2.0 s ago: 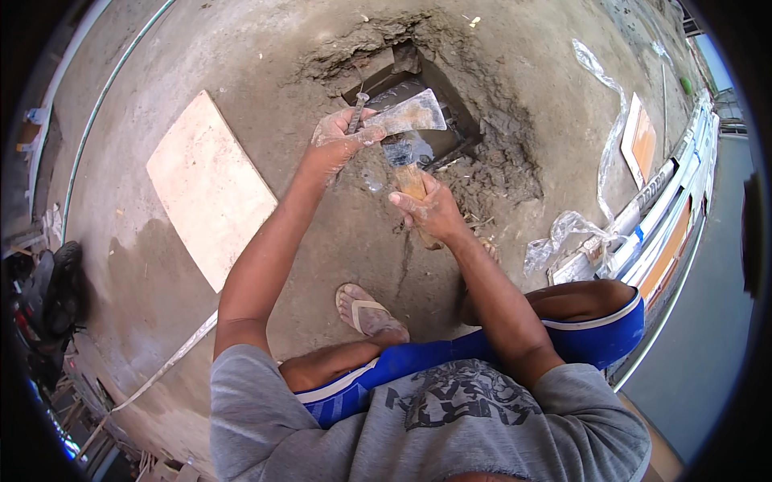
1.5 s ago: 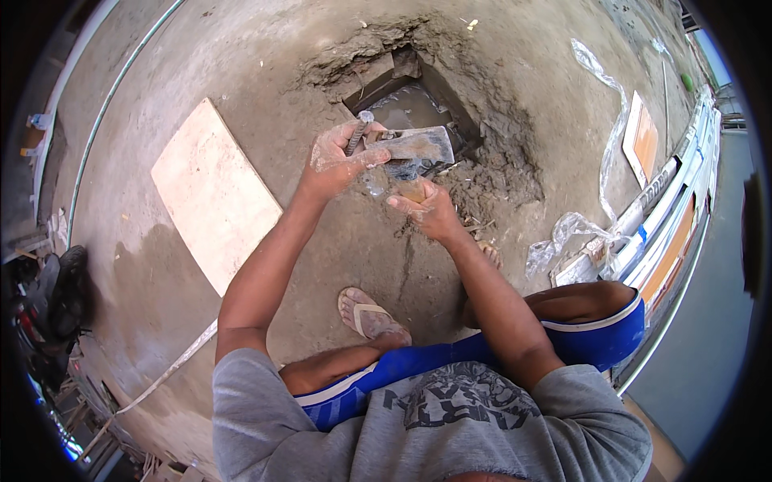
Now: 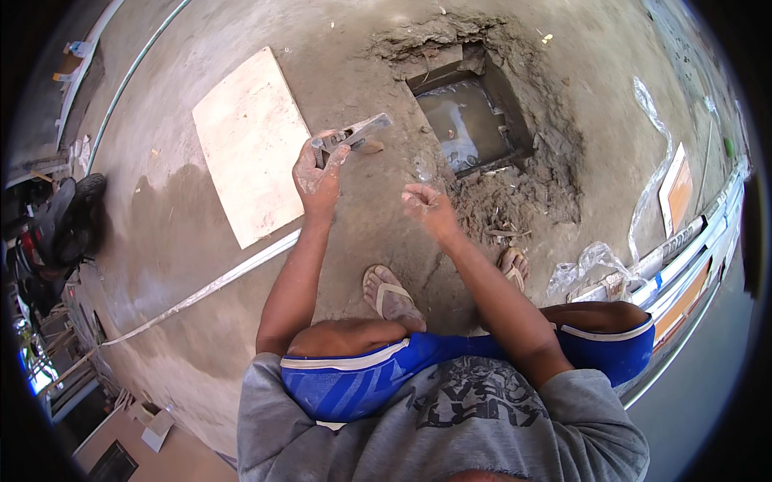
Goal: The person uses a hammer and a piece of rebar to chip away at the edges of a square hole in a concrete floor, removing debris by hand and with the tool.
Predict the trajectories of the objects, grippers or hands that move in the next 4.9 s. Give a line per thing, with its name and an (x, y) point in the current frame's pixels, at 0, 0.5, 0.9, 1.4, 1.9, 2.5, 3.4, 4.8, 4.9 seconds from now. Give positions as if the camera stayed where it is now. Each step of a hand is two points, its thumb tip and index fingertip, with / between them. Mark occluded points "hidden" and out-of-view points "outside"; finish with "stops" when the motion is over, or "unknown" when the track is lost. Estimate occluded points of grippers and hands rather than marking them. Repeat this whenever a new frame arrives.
hatchet with wooden handle: (359, 137) (364, 163) (380, 163) (375, 156) (391, 150) (383, 158) (392, 155) (383, 229) (384, 238)
short rebar chisel: (320, 151) (330, 170) (369, 189) (436, 148) (413, 128) outside (571, 59) hidden hidden
left hand: (346, 145)/(334, 135) (352, 160)/(343, 155) (367, 165)/(345, 147) (374, 164)/(356, 155) (393, 164)/(370, 157) (390, 172)/(366, 164) (398, 168)/(375, 158) (356, 213)/(359, 207) (360, 222)/(364, 218)
right hand: (405, 198)/(407, 190) (359, 231)/(353, 201) (380, 222)/(374, 217) (463, 184)/(464, 185) (443, 162)/(444, 151) (482, 92)/(458, 59) (447, 140)/(440, 134) (409, 226)/(402, 222) (403, 236)/(398, 235)

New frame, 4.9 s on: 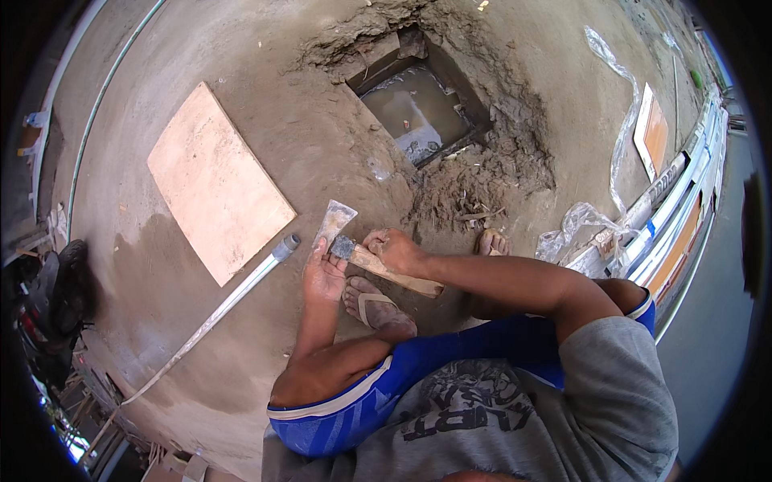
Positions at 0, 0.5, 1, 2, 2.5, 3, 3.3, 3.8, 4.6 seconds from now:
hatchet with wooden handle: (350, 249) (360, 256) (354, 268) (489, 194) (482, 193) (503, 185) (513, 178) (511, 169) (573, 148)
short rebar chisel: hidden hidden hidden (331, 200) (387, 167) (421, 171) (433, 168) (454, 164) (477, 174)
left hand: (321, 239)/(325, 233) (324, 260)/(331, 260) (339, 255)/(347, 251) (333, 196)/(334, 191) (392, 170)/(389, 166) (424, 172)/(424, 169) (437, 169)/(437, 167) (457, 168)/(458, 164) (465, 178)/(470, 171)
right hand: (368, 243)/(364, 243) (351, 260)/(366, 264) (359, 293)/(360, 268) (487, 219)/(486, 217) (474, 220)/(477, 218) (494, 205)/(494, 207) (505, 198)/(505, 202) (505, 192)/(506, 192) (551, 171)/(555, 165)

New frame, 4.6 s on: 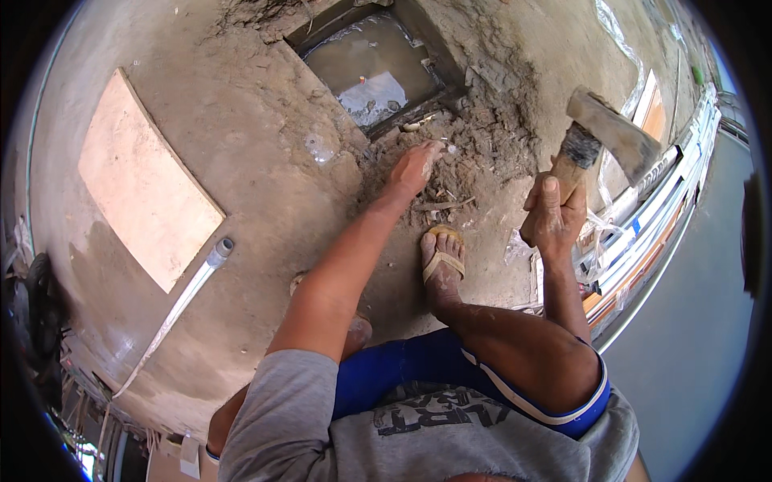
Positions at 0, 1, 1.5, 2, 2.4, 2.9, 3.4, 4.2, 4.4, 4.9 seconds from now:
hatchet with wooden handle: (579, 151) (538, 152) (518, 143) (481, 162) (473, 163) (473, 165) (470, 130) (471, 168) (491, 190) (500, 223)
short rebar chisel: (445, 148) (443, 147) (440, 146) (440, 151) hidden hidden hidden hidden (450, 188) (450, 188)
left hand: (430, 153)/(437, 143) (430, 150)/(430, 144) (432, 147)/(433, 146) (426, 158)/(426, 143) (427, 184)/(434, 147) (430, 186)/(434, 149) (427, 187)/(434, 153) (435, 187)/(438, 165) (445, 187)/(443, 163) (457, 201)/(439, 163)
right hand: (546, 178)/(550, 165) (514, 186)/(518, 183) (505, 185)/(512, 177) (477, 196)/(487, 188) (497, 183)/(504, 171) (500, 188)/(506, 173) (494, 170)/(496, 151) (489, 200)/(500, 193) (506, 222)/(513, 225) (414, 139)/(406, 125)

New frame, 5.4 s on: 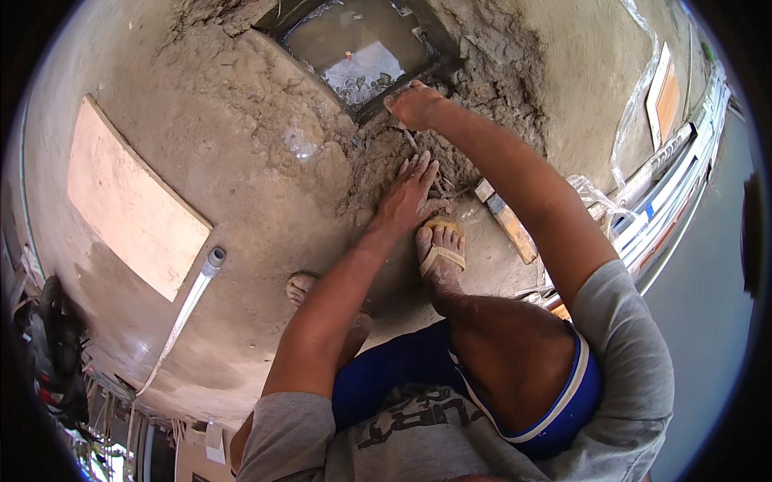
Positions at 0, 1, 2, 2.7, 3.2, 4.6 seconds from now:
hatchet with wooden handle: (499, 211) (496, 203) (480, 162) (680, 200) (489, 150) (458, 132)
short rebar chisel: (413, 143) (375, 147) (406, 127) (419, 132) (374, 118) (399, 126)
large muddy concrete chunk: (408, 101) hidden hidden outside stops
left hand: (444, 204)/(435, 161) (389, 143)/(381, 135) (408, 139)/(407, 132) (413, 144)/(415, 135) (384, 131)/(384, 126) (393, 136)/(396, 135)
right hand: (401, 120)/(392, 104) (497, 221)/(514, 216) (470, 194)/(478, 168) (575, 171)/(590, 149) (465, 186)/(475, 170) (465, 167)/(479, 149)

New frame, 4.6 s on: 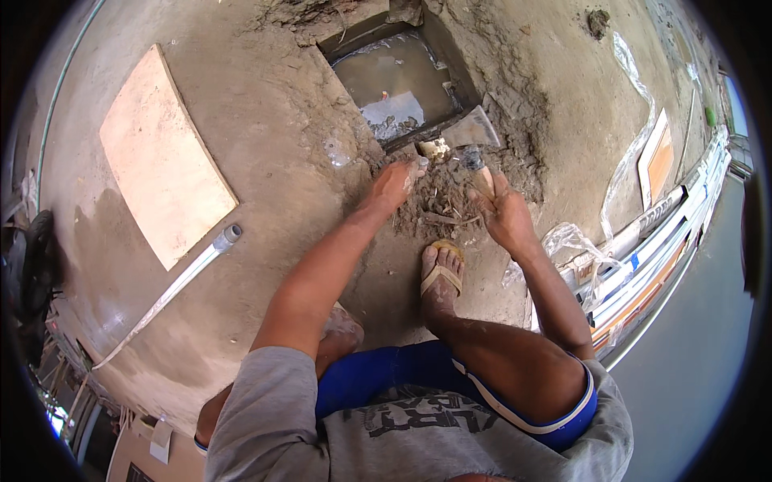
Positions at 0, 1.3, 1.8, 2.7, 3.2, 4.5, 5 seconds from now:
hatchet with wooden handle: (474, 161) (457, 192) (452, 190) (481, 194) (572, 196) (547, 181) (564, 175)
short rebar chisel: (420, 163) (423, 170) (418, 172) (388, 175) (407, 180) stops
left hand: (415, 167)/(417, 168) (424, 174)/(420, 172) (419, 177)/(416, 181) (388, 175)/(392, 171) (403, 188)/(411, 178) (407, 188)/(408, 181) (409, 180)/(410, 180)
right hand: (475, 193)/(488, 182) (470, 212)/(481, 203) (468, 215)/(478, 207) (471, 220)/(474, 215) (495, 205)/(502, 190) (499, 221)/(503, 201) (506, 217)/(507, 187)

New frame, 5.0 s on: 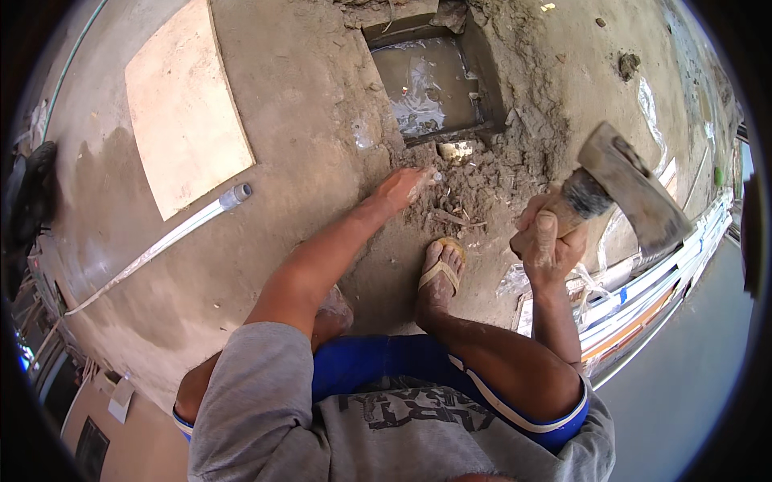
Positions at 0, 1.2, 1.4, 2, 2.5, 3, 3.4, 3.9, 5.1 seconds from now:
hatchet with wooden handle: (587, 194) (487, 277) (487, 277) (487, 277) (488, 279) (485, 276) (493, 265) (473, 200) (436, 159)
short rebar chisel: (432, 177) (392, 120) (391, 110) (365, 130) (390, 139) (388, 136) (396, 153) (378, 140) (298, 127)
small muddy concrete chunk: (420, 155) (420, 155) (428, 152) (441, 137) hidden hidden hidden hidden (585, 22)
left hand: (432, 175)/(432, 176) (392, 115)/(396, 113) (387, 101)/(390, 96) (351, 120)/(350, 116) (389, 134)/(390, 128) (390, 132)/(392, 122) (396, 148)/(397, 142) (377, 135)/(377, 129) (300, 124)/(297, 111)
right hand: (532, 219)/(534, 194) (476, 236)/(488, 234) (420, 176)/(432, 164) (437, 135)/(444, 129) (485, 288)/(496, 285) (477, 312)/(483, 299) (483, 299)/(490, 287) (490, 232)/(492, 207) (469, 179)/(473, 173)

